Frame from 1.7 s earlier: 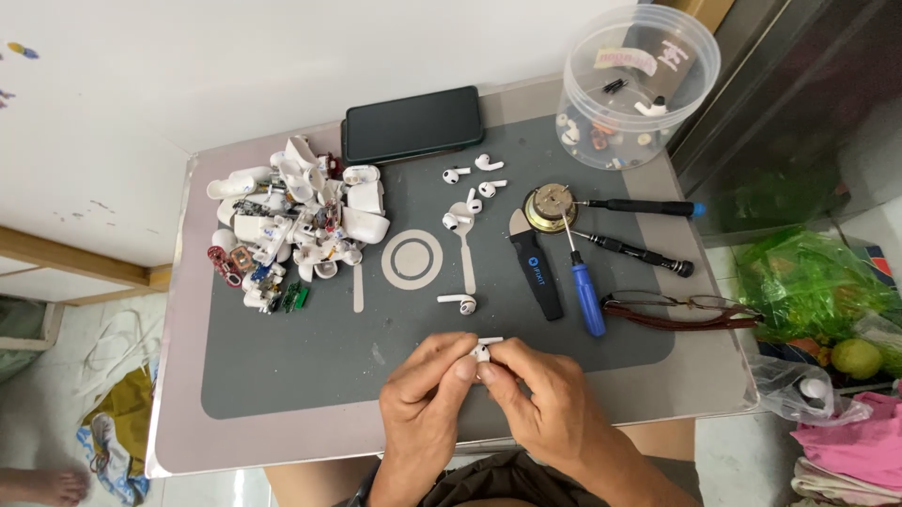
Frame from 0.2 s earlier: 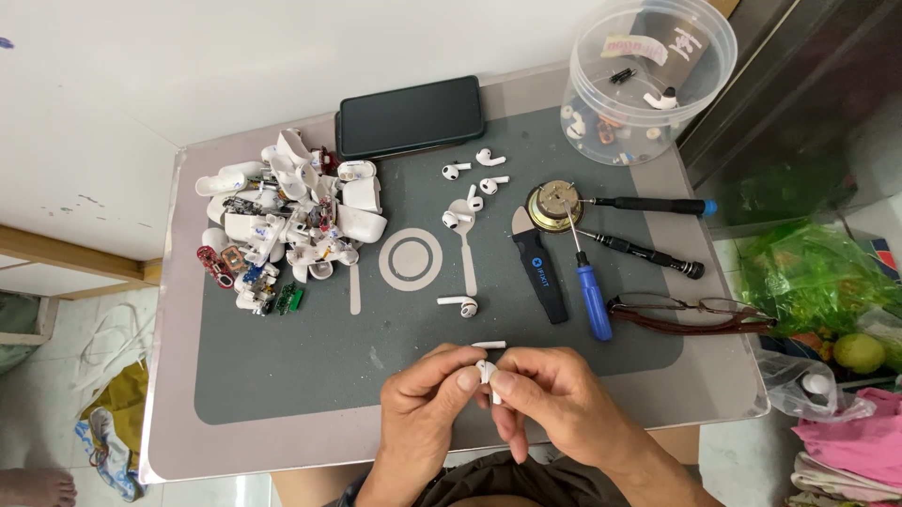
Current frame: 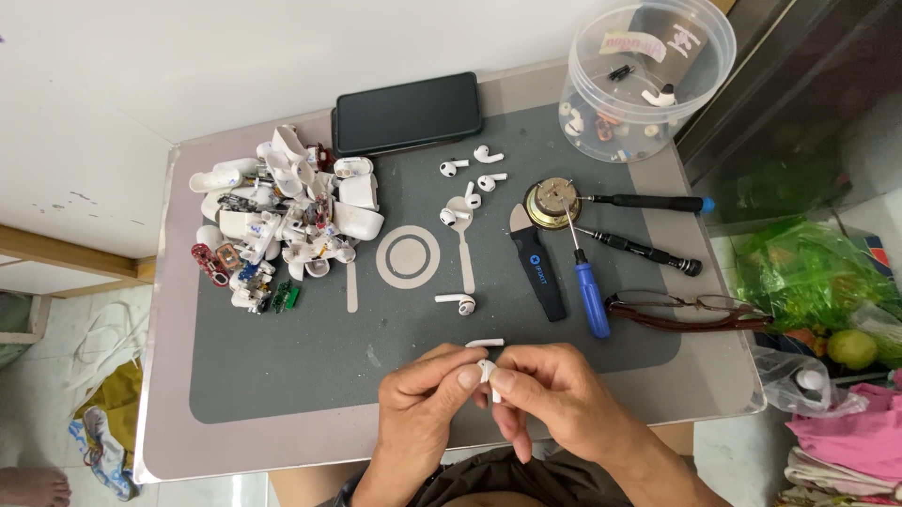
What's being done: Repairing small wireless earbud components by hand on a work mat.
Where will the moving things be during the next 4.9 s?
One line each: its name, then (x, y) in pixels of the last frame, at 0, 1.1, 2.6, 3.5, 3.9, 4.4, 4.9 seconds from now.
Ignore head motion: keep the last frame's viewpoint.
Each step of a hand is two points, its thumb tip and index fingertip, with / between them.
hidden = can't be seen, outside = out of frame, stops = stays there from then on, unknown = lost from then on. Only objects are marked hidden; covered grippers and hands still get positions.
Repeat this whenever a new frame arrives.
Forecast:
right hand: (498, 381)/(497, 409) (487, 378)/(486, 408) (478, 392)/(476, 379) (487, 394)/(491, 414) (491, 385)/(488, 410) (488, 386)/(480, 404) (484, 382)/(477, 400)

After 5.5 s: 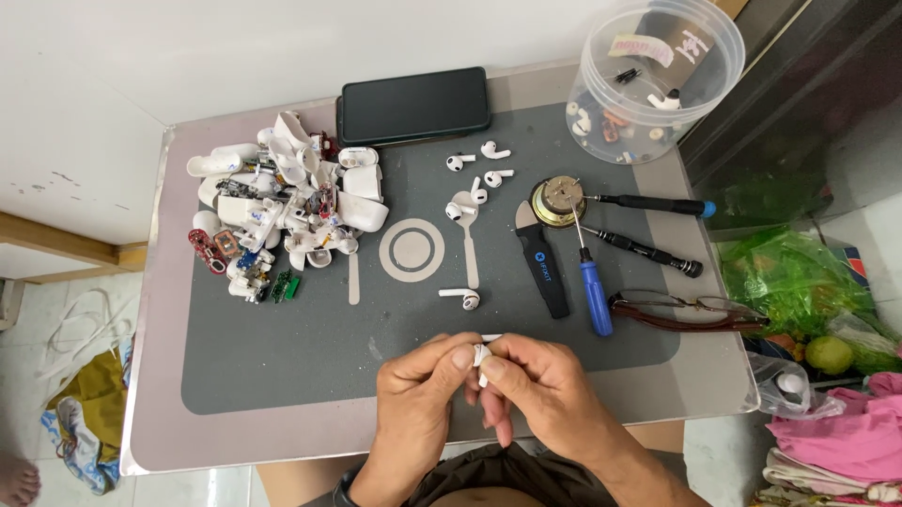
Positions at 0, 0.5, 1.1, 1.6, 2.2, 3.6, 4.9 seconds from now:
left hand: (469, 355)/(485, 344) (471, 362)/(486, 348) (473, 364)/(487, 350) (476, 373)/(488, 346) (469, 364)/(484, 346) (474, 364)/(490, 355) (493, 392)/(499, 356)
right hand: (488, 364)/(479, 386) (489, 370)/(484, 394) (490, 373)/(490, 400) (497, 364)/(488, 391) (489, 368)/(487, 396) (488, 377)/(486, 402) (507, 385)/(490, 389)

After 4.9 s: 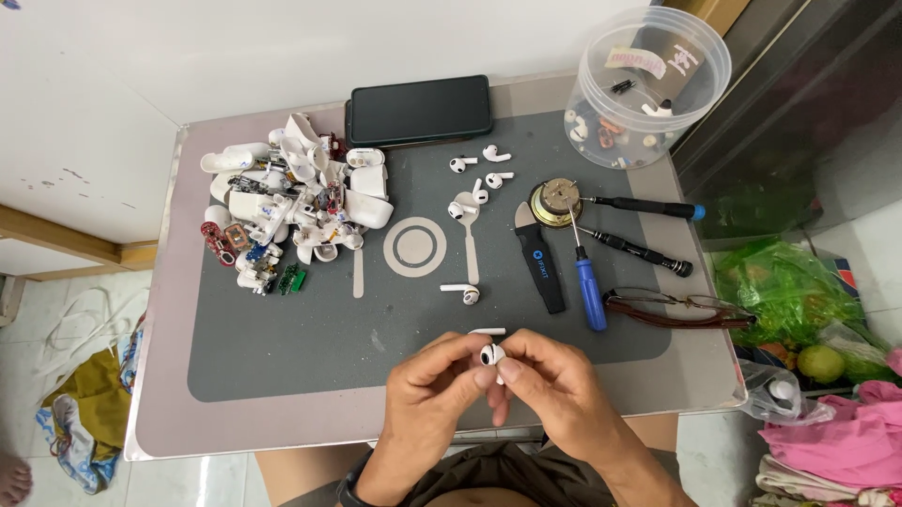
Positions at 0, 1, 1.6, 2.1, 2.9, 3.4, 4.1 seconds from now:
left hand: (491, 377)/(498, 343) (485, 360)/(496, 359) (478, 366)/(491, 341) (486, 377)/(493, 347) (479, 364)/(487, 344) (474, 362)/(484, 345) (471, 360)/(484, 344)

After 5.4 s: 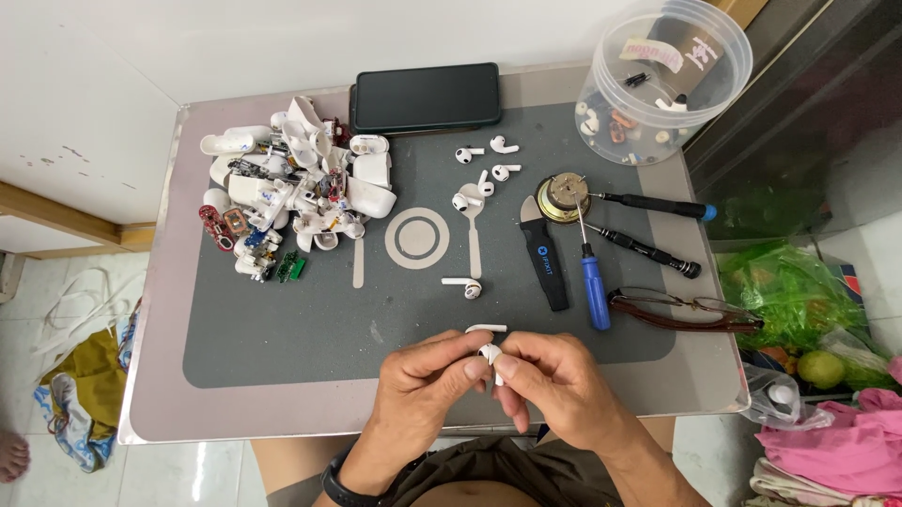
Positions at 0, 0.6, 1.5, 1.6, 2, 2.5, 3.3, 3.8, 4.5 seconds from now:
right hand: (502, 367)/(507, 394) (502, 365)/(505, 393) (500, 365)/(493, 391) (501, 367)/(495, 393) (502, 373)/(500, 398) (501, 373)/(504, 400) (494, 367)/(494, 394) (489, 366)/(497, 394) (486, 369)/(484, 376)

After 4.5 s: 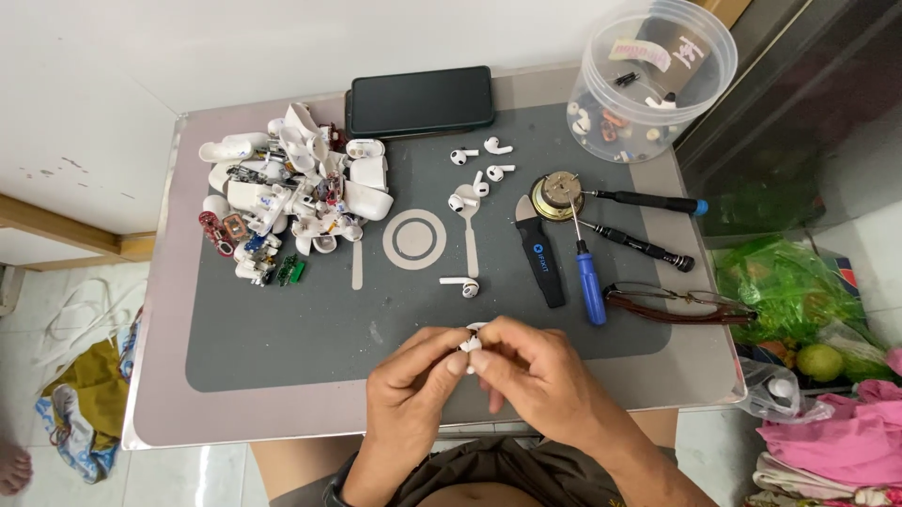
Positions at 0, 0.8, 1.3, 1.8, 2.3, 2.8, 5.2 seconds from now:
white short-stem earbud: (471, 345) (482, 349) (481, 351) (480, 348) (477, 350) (473, 379) hidden
left hand: (465, 362)/(474, 334) (474, 369)/(479, 343) (466, 362)/(479, 336) (472, 359)/(483, 336) (470, 373)/(479, 345) (469, 408)/(469, 378) (449, 305)/(452, 286)
right hand: (479, 362)/(478, 369) (490, 368)/(476, 360) (488, 368)/(480, 377) (486, 366)/(491, 388) (481, 375)/(493, 393) (483, 400)/(501, 409) unknown

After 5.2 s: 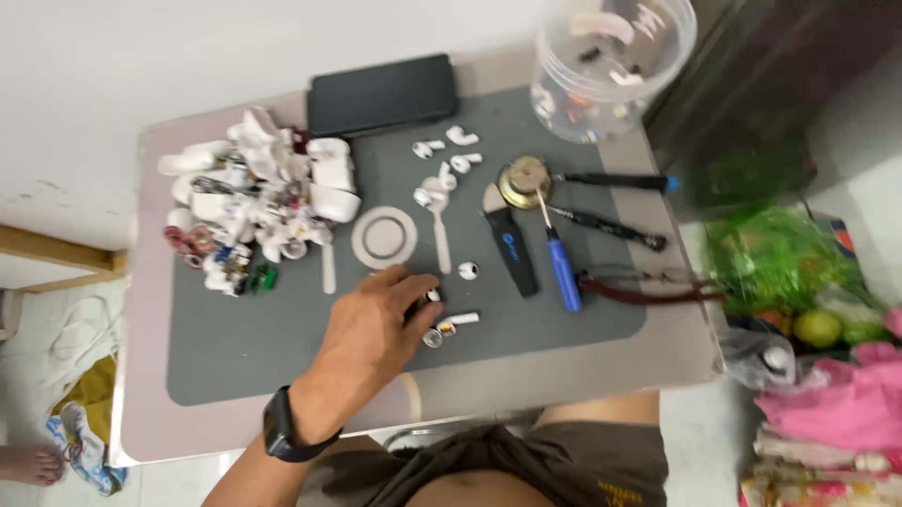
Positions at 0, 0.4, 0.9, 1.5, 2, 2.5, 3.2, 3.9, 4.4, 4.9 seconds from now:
white short-stem earbud: hidden (535, 326) (502, 302) (464, 276) (473, 280) stops
white long-stem earbud: (431, 296) (435, 289) (442, 292) (451, 295) (472, 306) (468, 326) (482, 365) (461, 365) (462, 359) (463, 354)
left hand: (429, 311)/(431, 291) (421, 277)/(424, 276) (450, 275)/(450, 271) (432, 285)/(431, 270) (449, 331)/(454, 307) (451, 348)/(452, 320) (466, 380)/(468, 346) (449, 380)/(454, 357) (445, 370)/(450, 342) (444, 368)/(449, 345)

